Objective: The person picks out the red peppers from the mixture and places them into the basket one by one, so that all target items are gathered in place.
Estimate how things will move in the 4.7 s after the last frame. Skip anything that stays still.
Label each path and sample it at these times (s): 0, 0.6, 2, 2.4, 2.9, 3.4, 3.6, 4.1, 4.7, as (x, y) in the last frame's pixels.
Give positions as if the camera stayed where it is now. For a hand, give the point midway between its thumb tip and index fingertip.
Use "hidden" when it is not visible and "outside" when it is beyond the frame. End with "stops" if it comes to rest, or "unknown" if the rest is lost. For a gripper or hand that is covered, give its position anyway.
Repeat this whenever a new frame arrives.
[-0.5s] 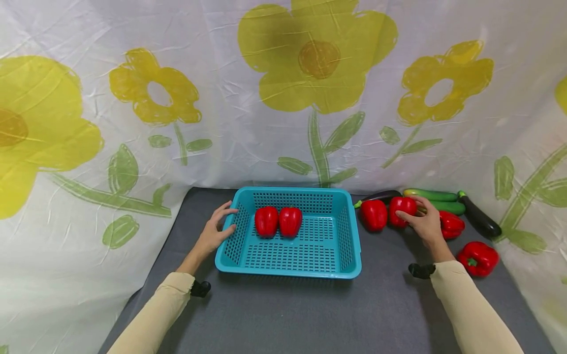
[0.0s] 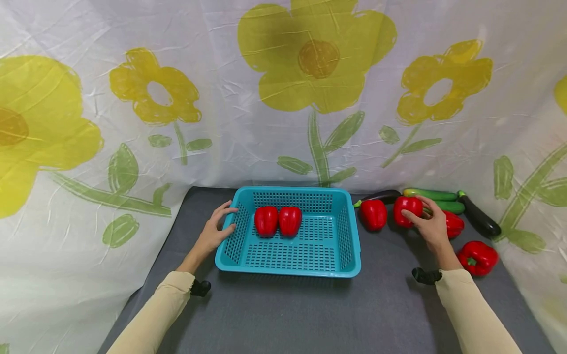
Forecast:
red bell pepper: (408, 211) (405, 208) (373, 208) (354, 204) (335, 207) (320, 209) (317, 209) (315, 211) (313, 213)
right hand: (397, 202) (398, 200) (366, 198) (347, 195) (327, 197) (311, 198) (308, 198) (306, 200) (305, 202)

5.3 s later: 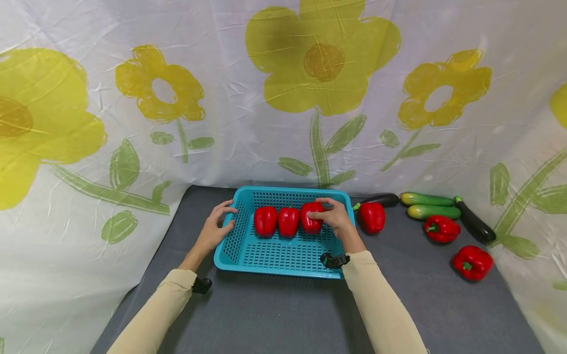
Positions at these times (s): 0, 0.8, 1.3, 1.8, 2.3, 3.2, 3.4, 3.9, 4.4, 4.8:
right hand: (303, 206) (303, 209) (304, 204) (310, 197) (321, 202) (349, 208) (358, 209) (373, 212) (376, 212) (372, 209)

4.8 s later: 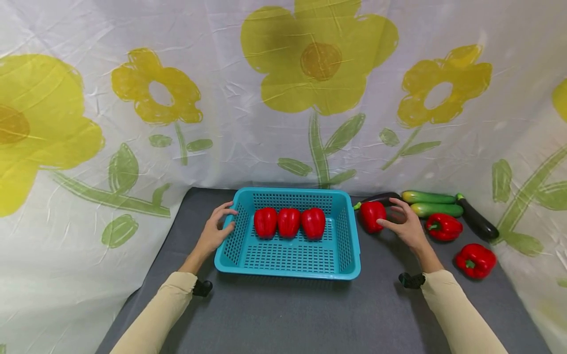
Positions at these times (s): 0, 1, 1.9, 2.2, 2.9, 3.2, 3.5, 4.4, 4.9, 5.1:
red bell pepper: (372, 216) (373, 217) (380, 216) (382, 216) (385, 213) (384, 211) (381, 211) (354, 206) (340, 206) (337, 207)
right hand: (373, 209) (363, 208) (373, 208) (376, 207) (376, 205) (376, 203) (374, 203) (349, 199) (334, 200) (329, 201)

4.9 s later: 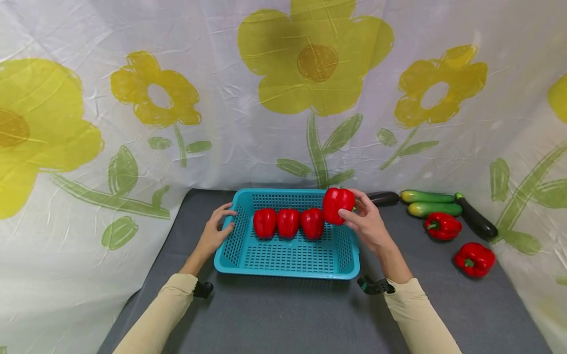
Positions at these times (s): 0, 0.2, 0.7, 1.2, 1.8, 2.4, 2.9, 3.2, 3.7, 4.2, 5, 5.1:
red bell pepper: (338, 206) (334, 207) (315, 214) (303, 219) (288, 224) (277, 228) (267, 232) (266, 236) (262, 243) (260, 251) stops
right hand: (333, 200) (328, 201) (310, 208) (297, 210) (282, 216) (273, 218) (264, 222) (262, 226) (257, 232) (256, 240) stops

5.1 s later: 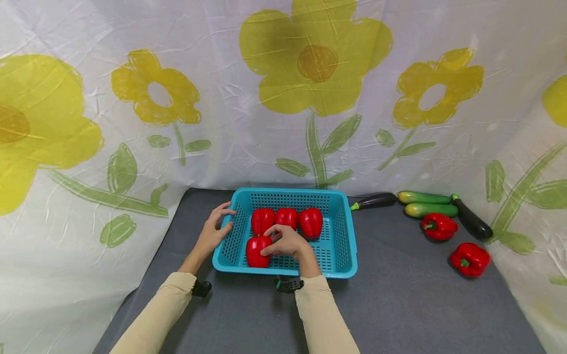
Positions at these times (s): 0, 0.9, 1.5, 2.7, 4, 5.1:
right hand: (255, 242) (267, 223) (285, 217) (328, 213) (395, 230) (448, 228)

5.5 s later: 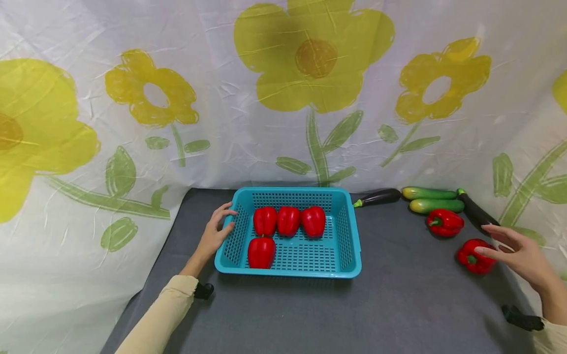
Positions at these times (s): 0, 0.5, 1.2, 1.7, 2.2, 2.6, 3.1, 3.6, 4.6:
red bell pepper: (477, 256) (477, 256) (475, 255) (473, 254) (470, 254) (467, 253) (466, 251) (463, 245) (430, 233)
right hand: (463, 234) (457, 247) (455, 251) (454, 250) (455, 250) (456, 252) (455, 247) (452, 240) (425, 228)

